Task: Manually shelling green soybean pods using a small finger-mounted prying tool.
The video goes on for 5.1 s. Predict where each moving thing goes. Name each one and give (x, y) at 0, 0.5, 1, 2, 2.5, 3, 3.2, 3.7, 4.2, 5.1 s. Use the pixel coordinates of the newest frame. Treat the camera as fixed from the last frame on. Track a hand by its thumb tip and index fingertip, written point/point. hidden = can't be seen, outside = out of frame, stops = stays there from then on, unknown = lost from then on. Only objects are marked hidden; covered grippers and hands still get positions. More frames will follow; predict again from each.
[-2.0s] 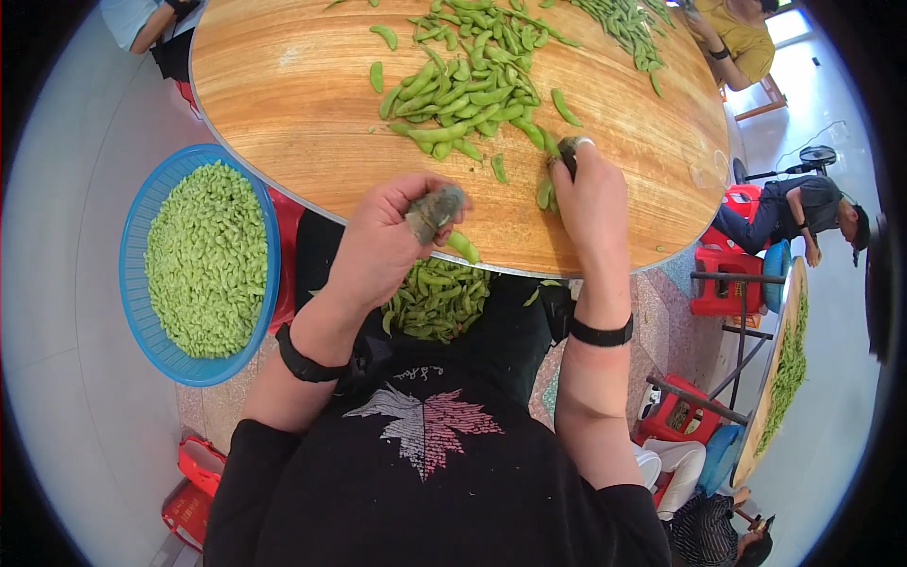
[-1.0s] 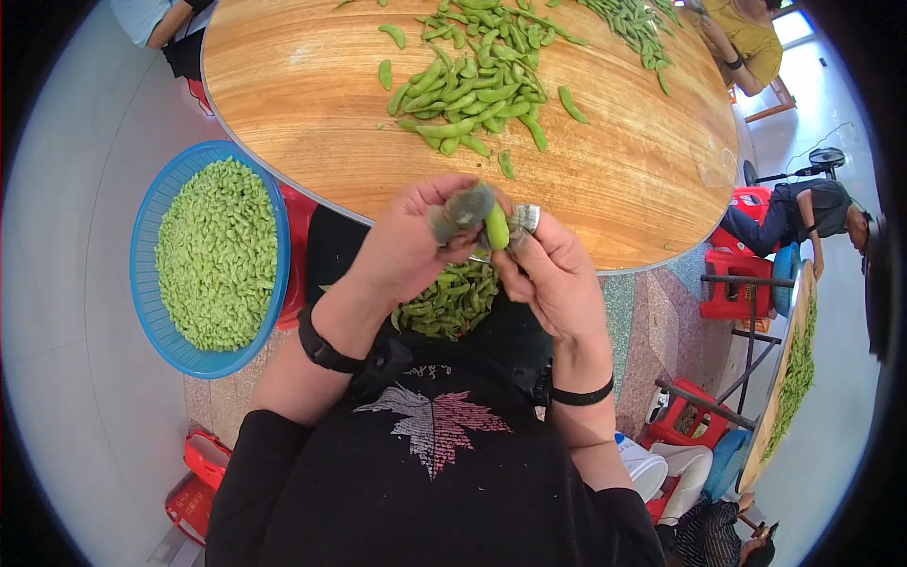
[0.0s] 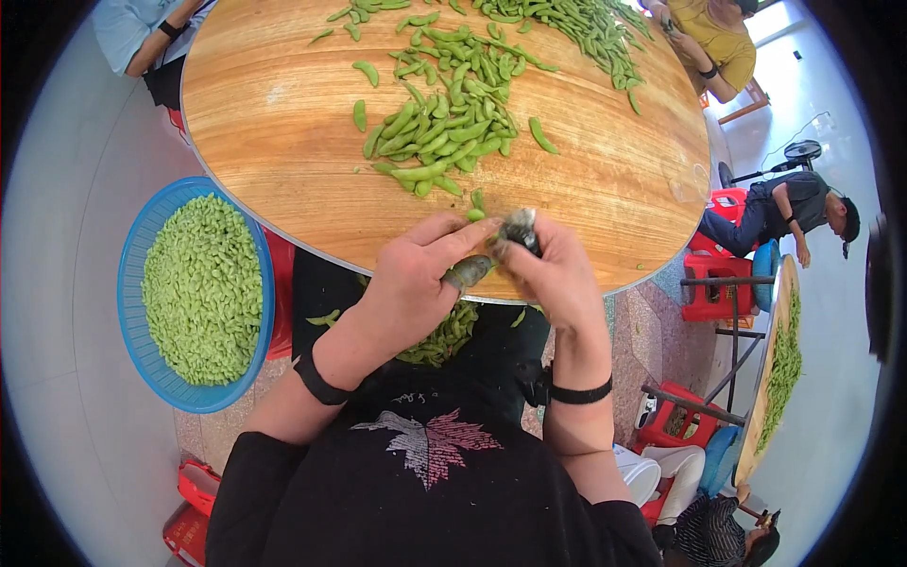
small black prying tool: (522, 238) (497, 274) (509, 257) (533, 227) (509, 285) (516, 271) (518, 265) (524, 251) (497, 265) (471, 182)
green soybean pod: (488, 193) (462, 228) (465, 219) (485, 288) hidden hidden hidden hidden hidden hidden
green soybean pod: (446, 184) (446, 184) (446, 184) (509, 207) (487, 238) (483, 227) (485, 238) (484, 251) (469, 266) hidden
handful of shelled soybeans: hidden hidden (439, 237) hidden hidden (450, 250) (456, 256) (439, 242) (433, 237) hidden
left hand: (478, 263)/(493, 237) (450, 226)/(459, 211) (472, 237)/(477, 222) (480, 245)/(498, 224) (471, 242)/(473, 224) (489, 251)/(493, 220) (484, 258)/(486, 206) (481, 260)/(492, 213) (470, 239)/(480, 220) (193, 245)/(189, 233)
right hand: (501, 241)/(501, 246) (496, 248)/(478, 264) (487, 246)/(472, 245) (531, 227)/(523, 226) (506, 261)/(492, 267) (506, 246)/(498, 261) (508, 233)/(501, 246) (495, 247)/(492, 243) (486, 252)/(494, 245) (471, 191)/(484, 191)

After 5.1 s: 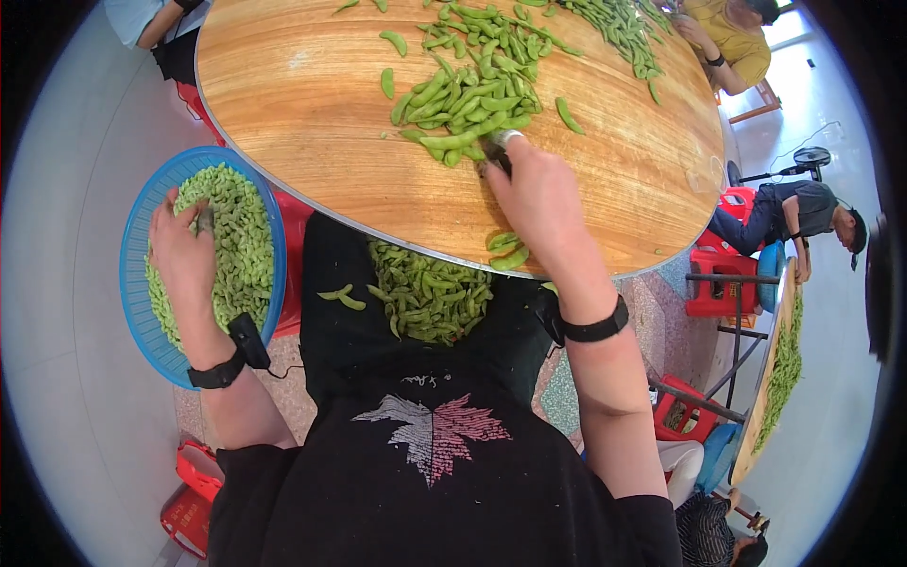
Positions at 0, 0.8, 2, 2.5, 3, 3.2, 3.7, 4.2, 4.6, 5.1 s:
small black prying tool: (499, 157) (531, 261) (527, 181) (515, 262) (518, 280) (518, 244) (533, 225) (548, 206) (531, 171) (518, 256)
green soybean pod: (475, 152) (505, 215) (483, 264) hidden hidden hidden hidden hidden hidden hidden
green soybean pod: hidden hidden (496, 155) (480, 221) (489, 247) (475, 201) (493, 193) (509, 186) hidden hidden
green soybean pod: hidden hidden hidden (507, 151) (507, 151) (507, 151) (507, 151) (507, 151) (504, 154) (486, 224)
left hand: (203, 213)/(199, 200) (492, 210)/(497, 194) (459, 259)/(484, 238) (468, 207)/(474, 192) (482, 219)/(489, 211) (498, 221)/(492, 211) (484, 199)/(493, 180) (455, 189)/(470, 162) (457, 188)/(470, 166) (476, 189)/(481, 186)
right hand: (498, 166)/(510, 167) (529, 227)/(507, 235) (514, 179)/(525, 175) (510, 233)/(493, 251) (505, 246)/(493, 262) (508, 232)/(505, 243) (492, 232)/(501, 226) (511, 214)/(509, 218) (524, 172)/(534, 166) (514, 227)/(494, 240)

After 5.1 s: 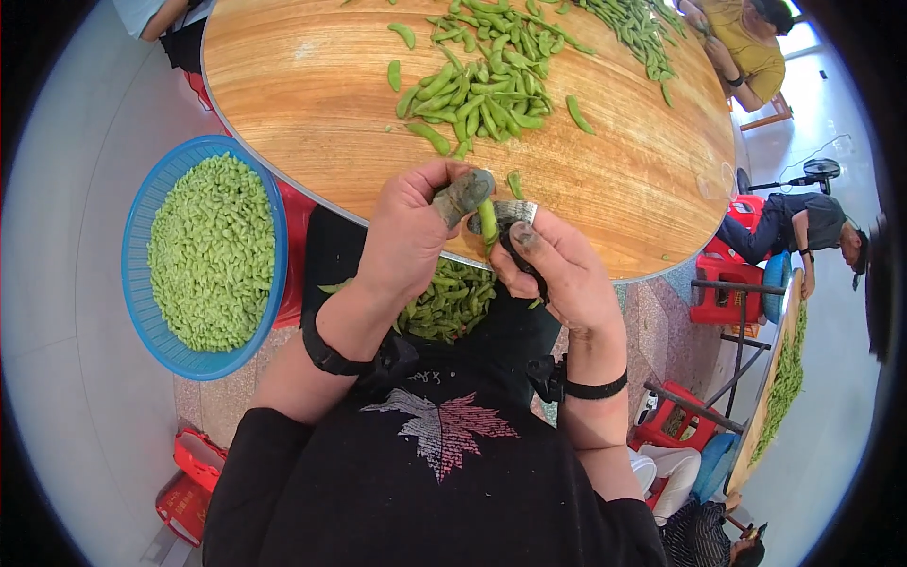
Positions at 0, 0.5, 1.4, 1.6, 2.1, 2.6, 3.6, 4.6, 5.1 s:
small black prying tool: (520, 257) (521, 276) (523, 226) (524, 216) (485, 162) (511, 258) (525, 263) (498, 237) hidden
green soybean pod: (488, 223) (490, 239) (483, 197) (480, 183) hidden hidden hidden hidden hidden
green soybean pod: (462, 150) (462, 150) (462, 150) (462, 150) (466, 148) (472, 212) (491, 208) (495, 218) (497, 203)
left hand: (479, 186)/(484, 183) (490, 205)/(496, 205) (470, 191)/(483, 168) (447, 195)/(461, 161) (406, 171)/(419, 156) (460, 198)/(468, 187) (466, 208)/(476, 190) (479, 211)/(481, 198) (473, 194)/(478, 183)
right hand: (517, 226)/(496, 239) (510, 237)/(492, 250) (488, 224)/(496, 226) (497, 218)/(496, 224) (469, 171)/(496, 170) (508, 223)/(497, 255) (512, 227)/(493, 231) (502, 228)/(494, 235) (500, 224)/(503, 231)

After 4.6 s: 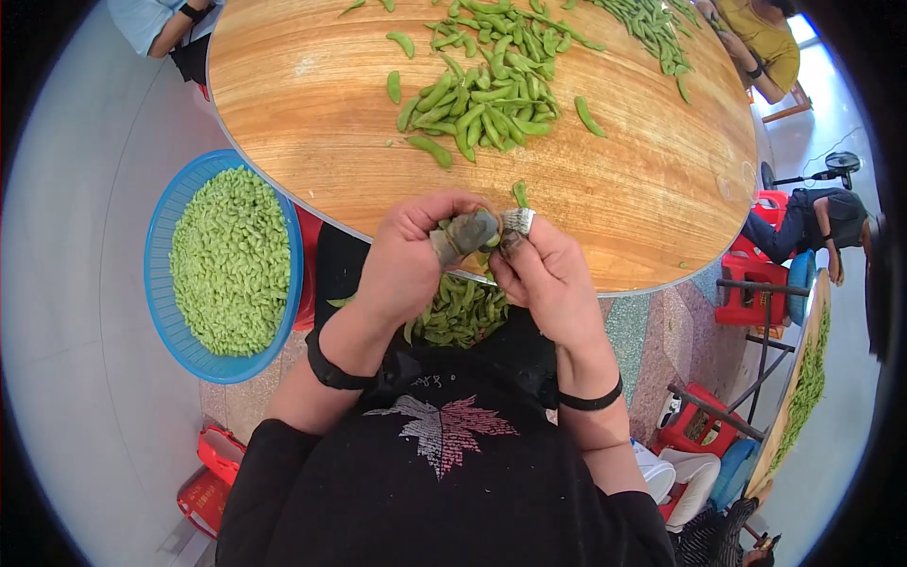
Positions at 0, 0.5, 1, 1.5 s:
green soybean pod: (492, 238) (496, 220) (491, 203) (478, 206)
left hand: (481, 227)/(483, 213) (475, 208)/(481, 196) (481, 201)/(480, 187) (462, 214)/(470, 195)
right hand: (507, 242)/(499, 249) (506, 237)/(509, 244) (509, 220)/(518, 228) (504, 224)/(508, 224)

